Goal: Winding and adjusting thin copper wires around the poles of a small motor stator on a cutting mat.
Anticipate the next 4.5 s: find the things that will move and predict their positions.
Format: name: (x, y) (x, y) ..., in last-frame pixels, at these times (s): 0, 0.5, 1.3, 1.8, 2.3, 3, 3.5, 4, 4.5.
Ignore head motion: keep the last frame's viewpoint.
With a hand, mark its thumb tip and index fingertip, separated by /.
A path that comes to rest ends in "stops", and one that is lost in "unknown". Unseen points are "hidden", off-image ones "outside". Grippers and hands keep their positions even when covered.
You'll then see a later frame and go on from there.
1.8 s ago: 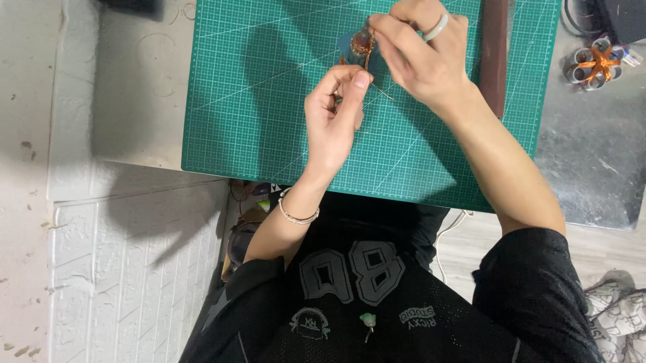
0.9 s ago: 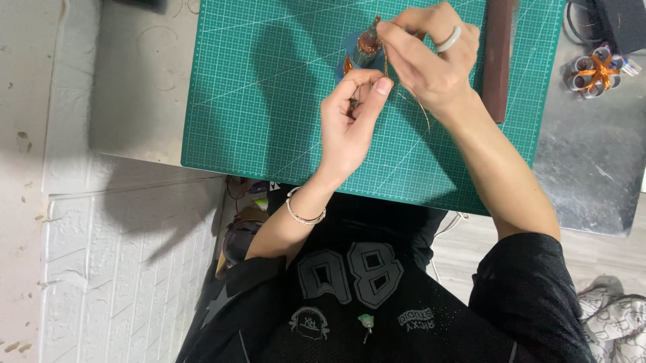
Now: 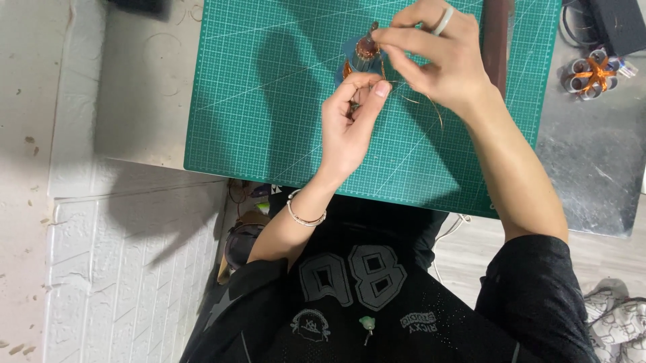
thin copper wire strands: (384, 69) (380, 68) (368, 64) (348, 62) (374, 64) (355, 63) (374, 73) (373, 86) (381, 89)
left hand: (385, 89)/(388, 91) (382, 89)/(386, 92) (365, 89)/(368, 96) (345, 78)/(346, 93) (374, 90)/(374, 104) (353, 86)/(356, 96) (371, 96)/(374, 102) (368, 102)/(369, 102) (366, 107)/(369, 109)
right hand: (386, 37)/(377, 39) (373, 24)/(375, 24) (383, 25)/(378, 19) (380, 31)/(381, 21) (379, 23)/(374, 23) (366, 29)/(374, 29) (400, 63)/(401, 68) (386, 101)/(384, 104) (398, 104)/(395, 103)

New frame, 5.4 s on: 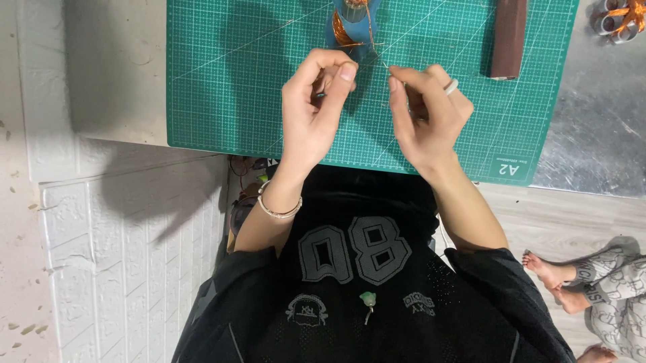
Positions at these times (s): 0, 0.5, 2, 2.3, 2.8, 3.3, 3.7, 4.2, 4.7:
left hand: (350, 69)/(355, 74) (358, 68)/(360, 60) (366, 69)/(377, 51) (366, 59)/(378, 56) (362, 65)/(363, 62) (343, 60)/(358, 64) (340, 65)/(354, 66) (333, 77)/(346, 75) (358, 67)/(366, 56)
right hand: (396, 79)/(390, 73) (398, 74)/(387, 61) (373, 94)/(366, 74) (380, 79)/(371, 72) (376, 53)/(373, 56) (381, 56)/(383, 62) (384, 45)/(386, 55) (392, 37)/(395, 47) (379, 56)/(376, 55)

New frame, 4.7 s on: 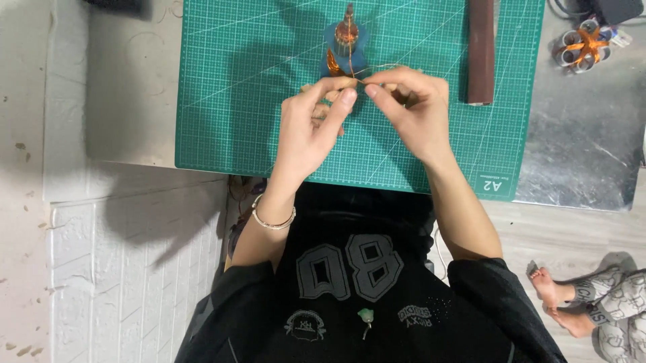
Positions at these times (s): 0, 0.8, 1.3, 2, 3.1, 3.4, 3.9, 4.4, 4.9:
thin copper wire strands: (355, 74) (357, 68) (352, 72) (355, 82) (356, 83) (364, 91) (361, 89) (355, 77) (359, 80)
left hand: (349, 96)/(356, 87) (351, 78)/(362, 72) (347, 81)/(353, 74) (348, 90)/(355, 83) (347, 99)/(357, 92) (356, 98)/(365, 97) (360, 106)/(360, 110) (338, 95)/(348, 95) (339, 104)/(343, 103)
right hand: (367, 87)/(364, 86) (368, 80)/(364, 78) (366, 85)/(362, 87) (368, 87)/(365, 90) (364, 124)/(353, 103) (346, 152)/(326, 133) (372, 95)/(372, 77) (365, 86)/(361, 88) (370, 75)/(367, 84)

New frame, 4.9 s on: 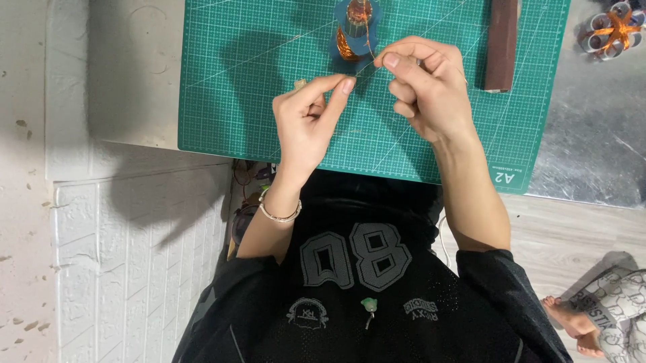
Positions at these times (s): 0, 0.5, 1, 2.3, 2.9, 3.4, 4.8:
thin copper wire strands: (370, 61) (358, 67) (369, 57) (361, 47) (355, 52) (349, 43) (346, 38)
left hand: (349, 86)/(352, 85) (302, 95)/(305, 93) (248, 94)/(253, 101) (360, 66)/(363, 61) (354, 65)/(356, 59) (351, 59)/(354, 54) (334, 54)/(336, 53)
right hand: (383, 55)/(379, 65) (409, 55)/(405, 60) (454, 46)/(449, 55) (406, 110)/(402, 87) (366, 73)/(358, 65) (377, 151)/(370, 111) (338, 16)/(365, 49)

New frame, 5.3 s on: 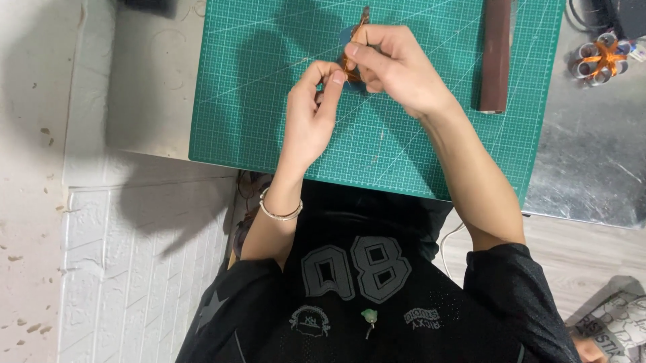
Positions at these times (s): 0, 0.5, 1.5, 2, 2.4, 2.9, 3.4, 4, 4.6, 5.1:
thin copper wire strands: (346, 63) (350, 66) (356, 61) (367, 61) (368, 61) (371, 63) (371, 67) (373, 81) stops
left hand: (340, 75)/(347, 85) (344, 75)/(349, 83) (353, 79)/(359, 85) (364, 79)/(369, 85) (364, 79)/(367, 88) (367, 79)/(375, 86) (367, 81)/(374, 83) (365, 95)/(366, 88) (368, 96)/(379, 91) (366, 96)/(375, 95)
right hand: (345, 44)/(359, 70) (356, 97)/(366, 86) (367, 38)/(367, 14) (368, 32)/(358, 48) (374, 31)/(369, 51) (403, 64)/(422, 12) (399, 109)/(390, 102) (394, 100)/(391, 93) (368, 136)/(360, 129) (375, 86)/(376, 88)

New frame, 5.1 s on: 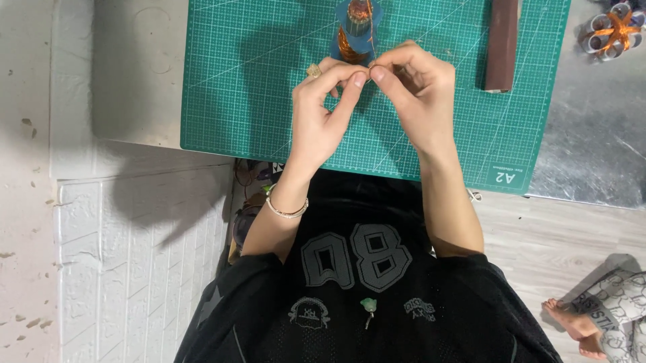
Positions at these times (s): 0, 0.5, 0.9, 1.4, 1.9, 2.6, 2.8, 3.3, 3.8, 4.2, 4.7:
thin copper wire strands: (372, 58) (373, 63) (364, 55) (359, 57) (359, 66) (362, 80) (363, 81) (341, 35) (328, 31) stops
left hand: (362, 78)/(372, 77) (341, 78)/(354, 81) (304, 66)/(311, 68) (286, 84)/(294, 87) (309, 70)/(285, 44) (343, 49)/(340, 54) (344, 51)/(340, 54) (337, 47)/(331, 47) (327, 34)/(318, 31) (326, 33)/(316, 30) (322, 30)/(313, 30)
right hand: (372, 67)/(373, 70) (398, 67)/(399, 71) (427, 53)/(427, 66) (441, 57)/(442, 66) (411, 100)/(410, 103) (388, 128)/(372, 116) (379, 138)/(370, 125) outside (337, 31)/(329, 20) (325, 24)/(336, 46) (328, 16)/(336, 38)

